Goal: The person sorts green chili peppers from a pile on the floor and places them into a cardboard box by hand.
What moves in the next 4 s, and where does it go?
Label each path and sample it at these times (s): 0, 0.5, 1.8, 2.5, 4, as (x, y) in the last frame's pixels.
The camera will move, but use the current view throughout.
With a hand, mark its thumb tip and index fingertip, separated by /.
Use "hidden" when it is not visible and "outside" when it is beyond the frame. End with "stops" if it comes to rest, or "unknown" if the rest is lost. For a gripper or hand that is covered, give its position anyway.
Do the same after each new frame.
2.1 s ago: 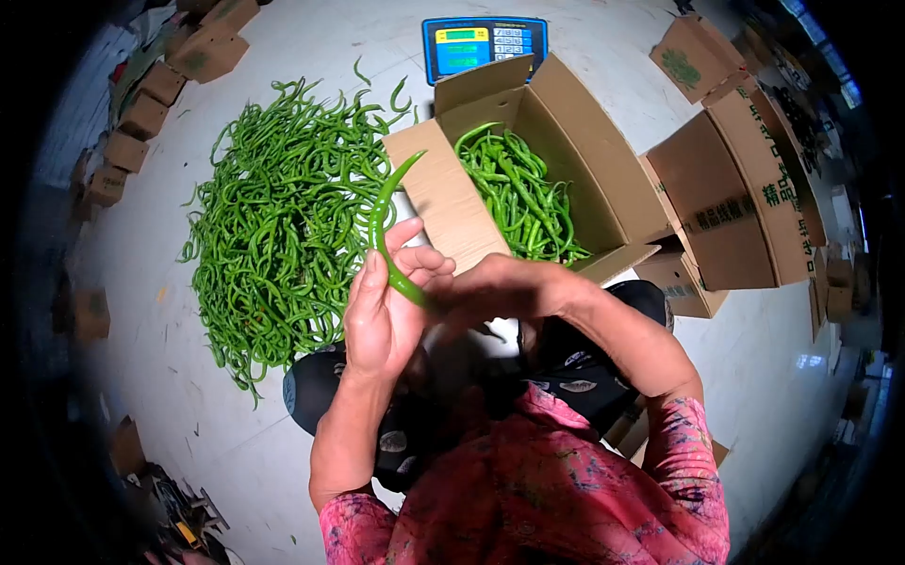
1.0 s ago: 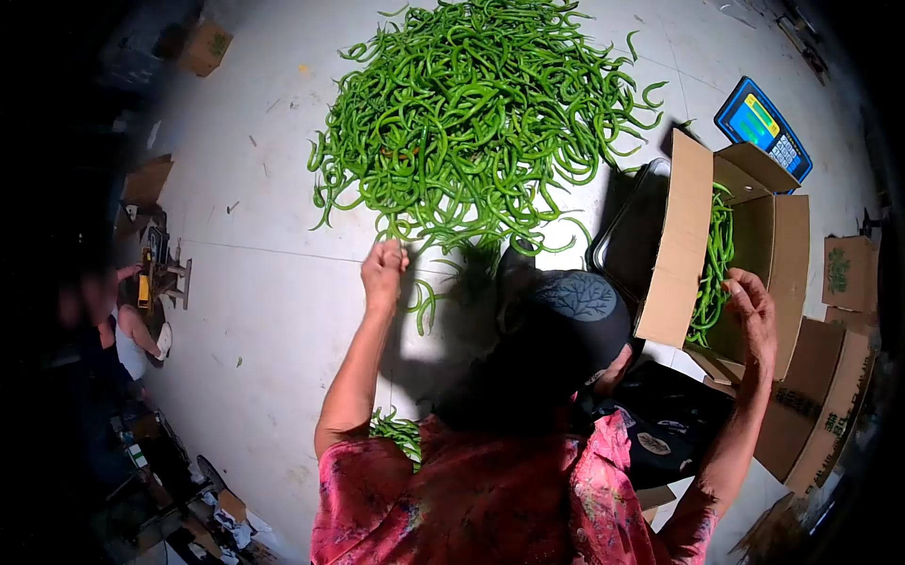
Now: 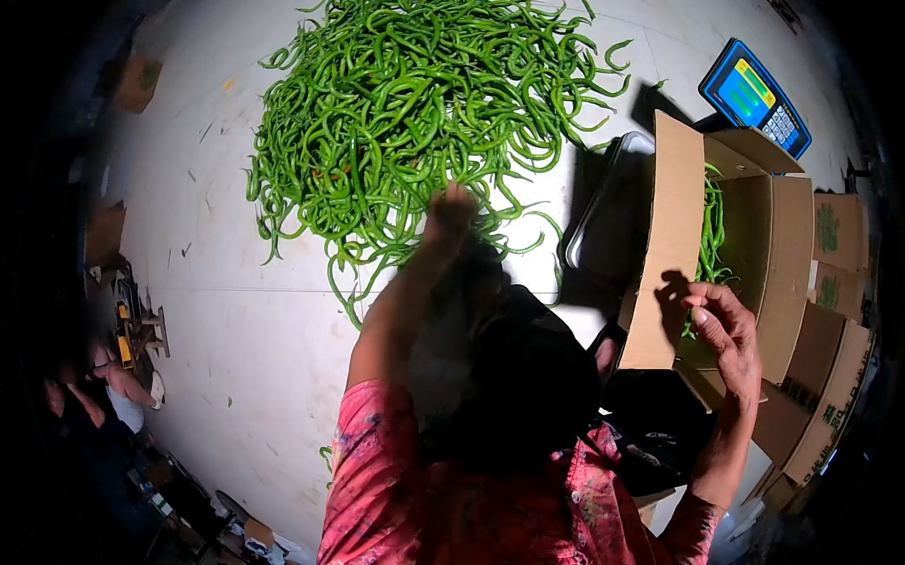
bunch of green chili peppers: hidden (461, 223) (504, 208) (474, 213) (343, 332)
left hand: (464, 210)/(470, 197) (458, 234)/(463, 222) (527, 221)/(530, 216) (491, 237)/(493, 225) (341, 326)/(335, 313)
right hand: (697, 309)/(693, 291) (703, 323)/(699, 299) (665, 361)/(666, 331) (595, 417)/(593, 371) (599, 407)/(596, 386)

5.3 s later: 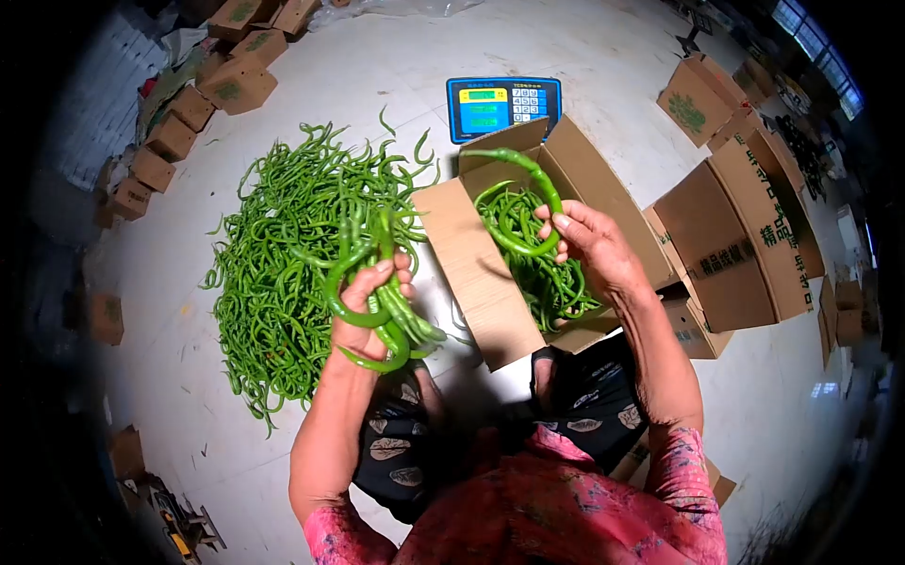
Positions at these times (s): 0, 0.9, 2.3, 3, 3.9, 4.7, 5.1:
bunch of green chili peppers: (375, 290) (433, 283) (426, 280) (498, 279) (510, 251) (535, 239) (593, 233)
left hand: (384, 261)/(396, 254) (450, 268)/(462, 262) (442, 258)/(455, 256) (489, 269)/(499, 239) (504, 267)/(491, 234) (519, 257)/(525, 221) (526, 265)/(524, 245)
right hand: (558, 218)/(538, 215) (509, 240)/(512, 244) (543, 246)/(555, 221) (505, 251)/(489, 250) (511, 244)/(503, 230) (516, 247)/(523, 220) (608, 189)/(587, 176)

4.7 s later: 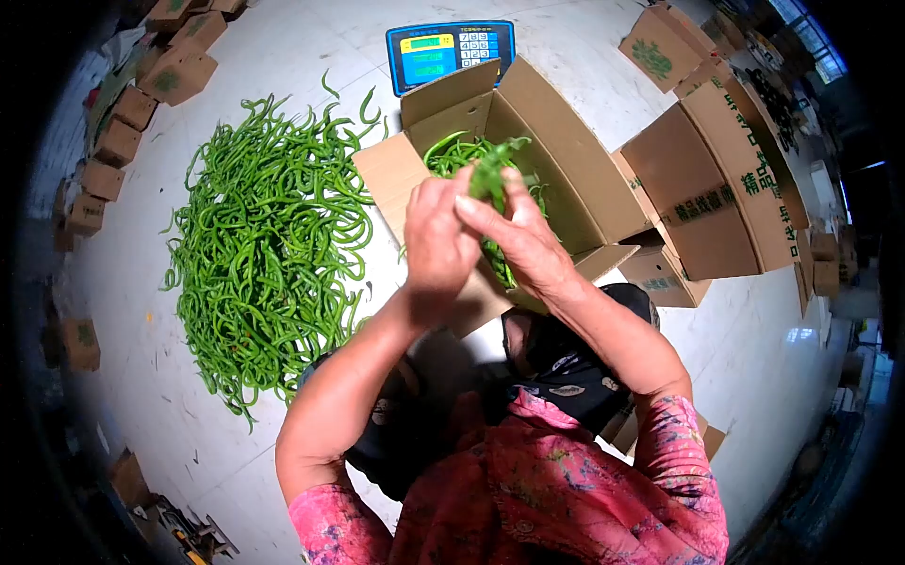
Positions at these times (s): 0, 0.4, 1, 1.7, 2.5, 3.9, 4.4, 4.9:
bunch of green chili peppers: (491, 191) (559, 180) (506, 219) hidden hidden hidden hidden hidden
bunch of green chili peppers: hidden hidden hidden hidden hidden (241, 395) (203, 376) (271, 305)
curved green chili pepper: hidden hidden hidden hidden hidden hidden (211, 311) (343, 234)
left hand: (474, 213)/(477, 170) (481, 222)/(478, 199) (397, 185)/(392, 165) (275, 397)/(277, 399) (332, 321)/(309, 314) (240, 384)/(218, 377) (189, 366)/(182, 332) (268, 275)/(294, 233)
right hand: (468, 203)/(475, 170) (574, 128)/(548, 115) (532, 191)/(549, 157) (478, 244)/(477, 221) (415, 282)/(414, 257) (425, 313)/(416, 284) (423, 316)/(408, 292) (427, 254)/(420, 211)

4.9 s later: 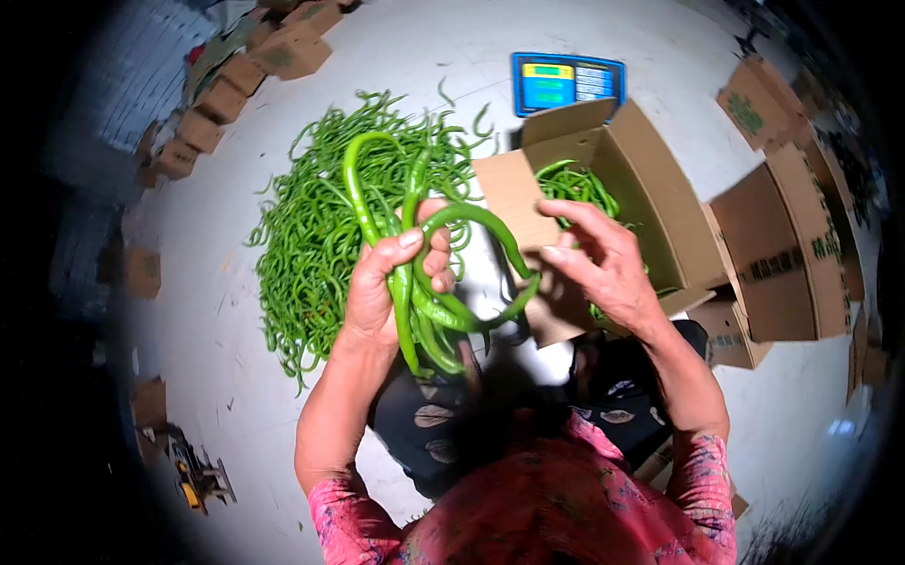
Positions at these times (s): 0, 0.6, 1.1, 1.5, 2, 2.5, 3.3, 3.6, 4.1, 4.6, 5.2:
bunch of green chili peppers: (403, 261) (461, 254) (468, 246) (489, 226) (495, 239) (501, 231) (530, 186) (571, 208) (557, 239) (564, 236) (555, 231)
curved green chili pepper: (484, 218) (631, 133) hidden hidden hidden hidden hidden hidden hidden hidden hidden
left hand: (411, 234)/(437, 207) (467, 225)/(479, 219) (472, 212)/(492, 207) (514, 214)/(512, 217) (513, 219)/(523, 212) (520, 205)/(522, 193) (527, 216)/(503, 172) (571, 251)/(561, 207) (518, 212)/(530, 201) (513, 205)/(536, 196) (531, 217)/(552, 208)
right hand: (548, 251)/(547, 215) (656, 184)/(646, 186) (612, 188)/(606, 176) (516, 280)/(539, 271) (596, 220)/(598, 222) (530, 272)/(534, 230) (592, 204)/(589, 194) (577, 206)/(571, 205) (558, 234)/(560, 228) (562, 225)/(555, 220) (546, 235)/(540, 216)

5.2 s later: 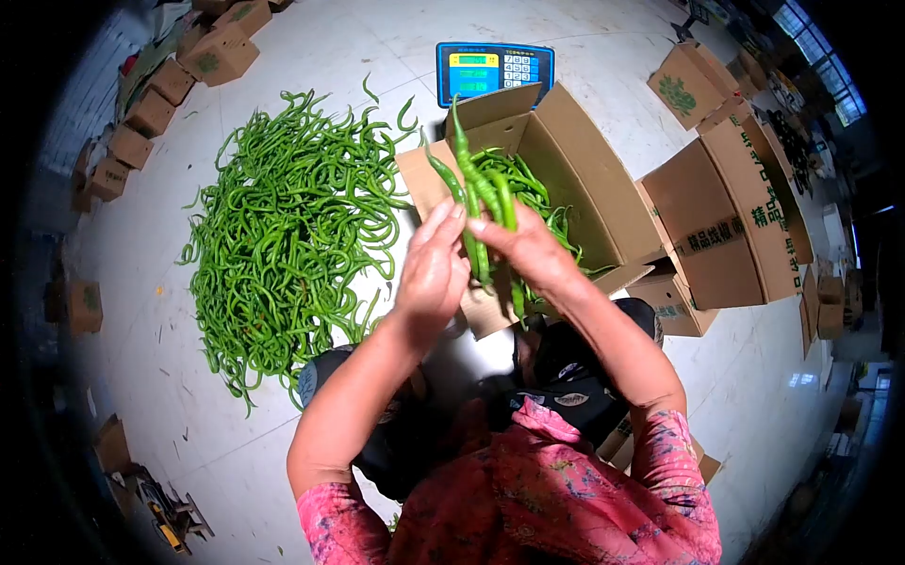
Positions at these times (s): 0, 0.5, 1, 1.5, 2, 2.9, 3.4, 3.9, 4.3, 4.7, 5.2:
bunch of green chili peppers: (484, 219) (427, 215) (448, 209) (546, 213) (551, 225) hidden hidden hidden hidden hidden hidden
left hand: (457, 207)/(478, 196) (435, 202)/(444, 195) (438, 172)/(439, 151) (551, 185)/(521, 179) (534, 235)/(537, 233) (564, 274)/(568, 257) (261, 327)/(260, 319) (321, 379)/(315, 373) (297, 347)/(265, 342) (278, 314)/(246, 304) (302, 357)/(294, 342)
right hand: (474, 224)/(466, 205) (461, 270)/(454, 226) (467, 366)/(467, 355) (478, 354)/(479, 346) (468, 346)/(467, 337) (492, 369)/(479, 352) (486, 365)/(462, 347) (452, 361)/(443, 345) (447, 360)/(433, 340) (442, 357)/(429, 339) (440, 356)/(420, 336)

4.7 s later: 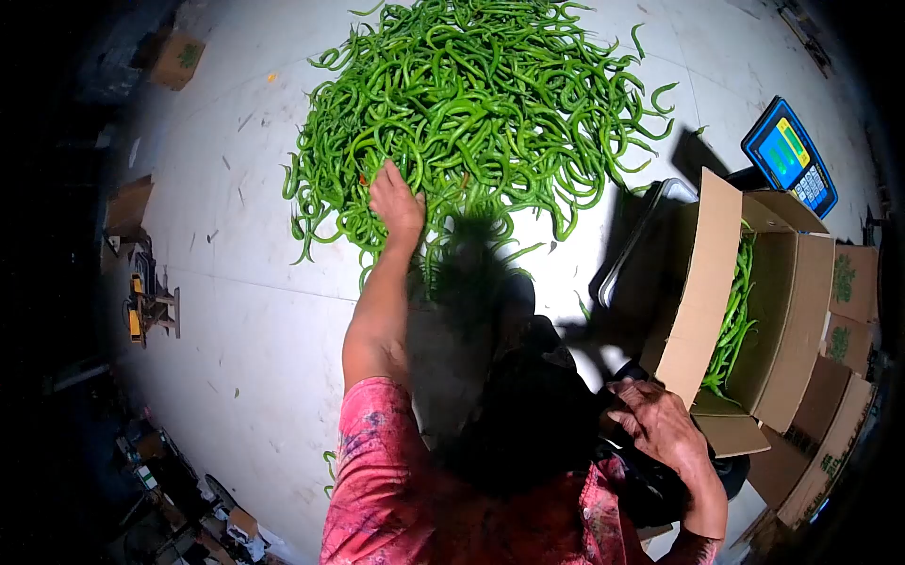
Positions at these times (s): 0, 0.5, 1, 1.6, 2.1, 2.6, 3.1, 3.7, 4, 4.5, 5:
bunch of green chilies with a red one: hidden hidden (412, 257) (418, 243) (382, 256) (366, 257) (687, 351) (773, 351) (769, 368) (761, 342) (764, 340)
long green chili pepper: hidden hidden hidden hidden hidden (434, 196) (771, 302) (821, 395) (792, 387) (816, 382) (804, 385)
left hand: (419, 196)/(388, 162) (414, 259)/(417, 238) (438, 280)/(432, 254) (428, 261)/(416, 242) (397, 256)/(400, 235) (366, 260)/(372, 210) (695, 383)/(715, 293) (800, 331)/(799, 325) (790, 341)/(789, 340) (787, 348)/(784, 323) (758, 394)/(759, 362)
right hand: (621, 421)/(618, 389) (624, 421)/(619, 386) (626, 425)/(620, 387) (624, 426)/(627, 395) (648, 434)/(651, 407) (659, 436)/(663, 410) (733, 425)/(724, 383) (819, 405)/(814, 375) (780, 397)/(783, 350) (822, 375)/(814, 357) (801, 380)/(796, 348)

